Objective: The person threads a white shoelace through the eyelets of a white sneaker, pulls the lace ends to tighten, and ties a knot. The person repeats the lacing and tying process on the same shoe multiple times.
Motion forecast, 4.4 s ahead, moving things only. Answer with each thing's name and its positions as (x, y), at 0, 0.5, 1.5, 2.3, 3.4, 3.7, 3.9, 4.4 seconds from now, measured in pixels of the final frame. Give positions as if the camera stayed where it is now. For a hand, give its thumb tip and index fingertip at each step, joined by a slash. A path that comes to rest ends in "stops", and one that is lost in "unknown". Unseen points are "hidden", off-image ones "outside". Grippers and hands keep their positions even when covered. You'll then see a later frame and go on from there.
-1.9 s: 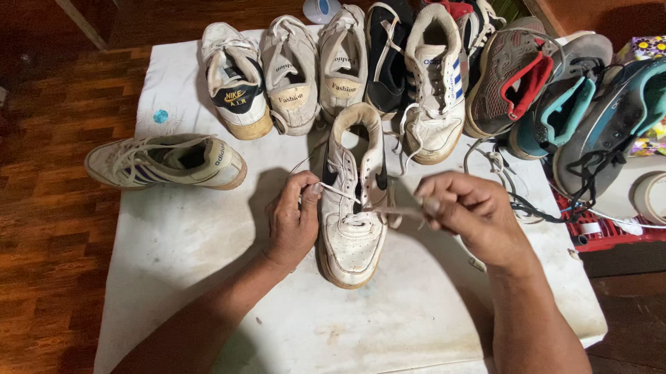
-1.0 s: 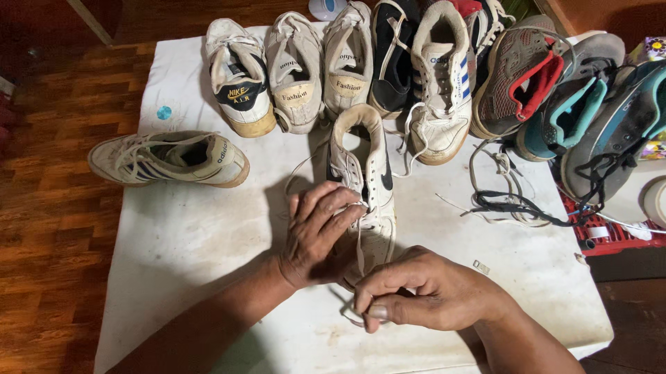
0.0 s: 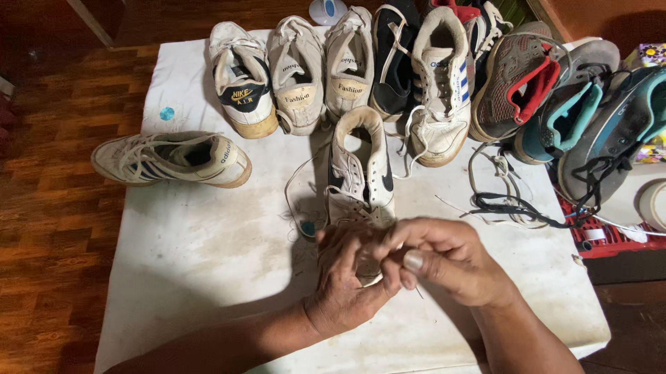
white shoelace: (362, 213) (377, 208) (373, 202) (378, 210) (378, 207) (379, 207) (370, 210) (368, 212)
left hand: (402, 270)/(382, 252) (350, 217)/(356, 221) (302, 174)/(318, 183) (377, 237)/(378, 238) (360, 219)/(365, 217) stops
right hand: (412, 258)/(386, 250) (490, 162)/(477, 152) (456, 188)/(448, 175) (429, 190)/(426, 172) (434, 200)/(439, 191) (436, 199)/(440, 172) (390, 232)/(386, 209) (389, 232)/(385, 204)

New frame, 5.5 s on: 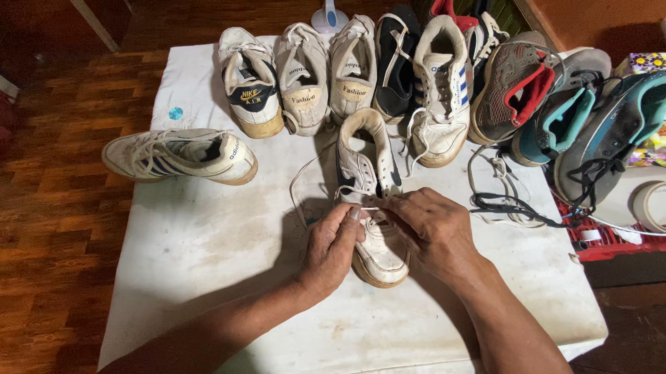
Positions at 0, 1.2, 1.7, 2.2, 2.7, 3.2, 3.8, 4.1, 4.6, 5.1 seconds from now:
left hand: (356, 212)/(368, 219) (360, 213)/(366, 216) (360, 220)/(359, 212) (357, 220)/(355, 211) (359, 219)/(355, 212) (359, 214)/(354, 205) (361, 214)/(361, 204) (362, 212)/(362, 204) (364, 214)/(357, 204) (363, 211)/(362, 198)
right hand: (387, 218)/(382, 196) (374, 234)/(373, 211) (396, 216)/(393, 192) (391, 216)/(385, 193) (385, 210)/(379, 203) (380, 208)/(372, 204) (376, 205)/(369, 203) (379, 206)/(372, 203) (375, 210)/(367, 199) (372, 209)/(367, 200)

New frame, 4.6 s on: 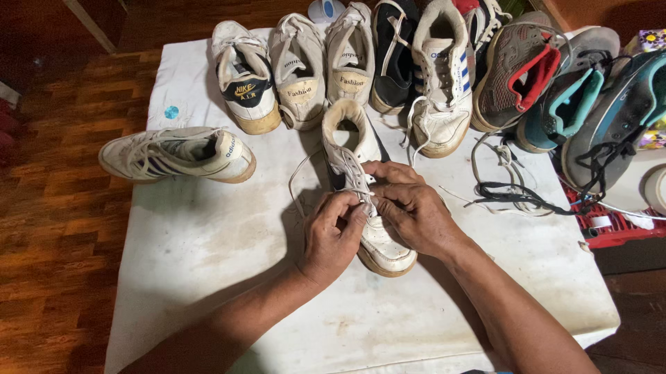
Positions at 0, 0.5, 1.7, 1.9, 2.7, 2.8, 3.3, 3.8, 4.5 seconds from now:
white shoelace: (365, 195) (368, 196) (365, 196) (365, 195) (360, 186) (359, 185) (385, 196) (395, 195) (381, 197)
left hand: (365, 210)/(357, 200) (363, 207)/(362, 195) (356, 202)/(353, 195) (356, 202)/(351, 198) (346, 200)/(341, 187) (354, 205)/(343, 185) (370, 218)/(353, 186) stops
right hand: (375, 206)/(367, 194) (372, 205)/(367, 196) (375, 205)/(372, 191) (385, 197)/(390, 174) (365, 214)/(365, 192) (366, 217)/(365, 192) (475, 163)/(467, 162) (541, 129)/(547, 125) (404, 196)/(400, 180)

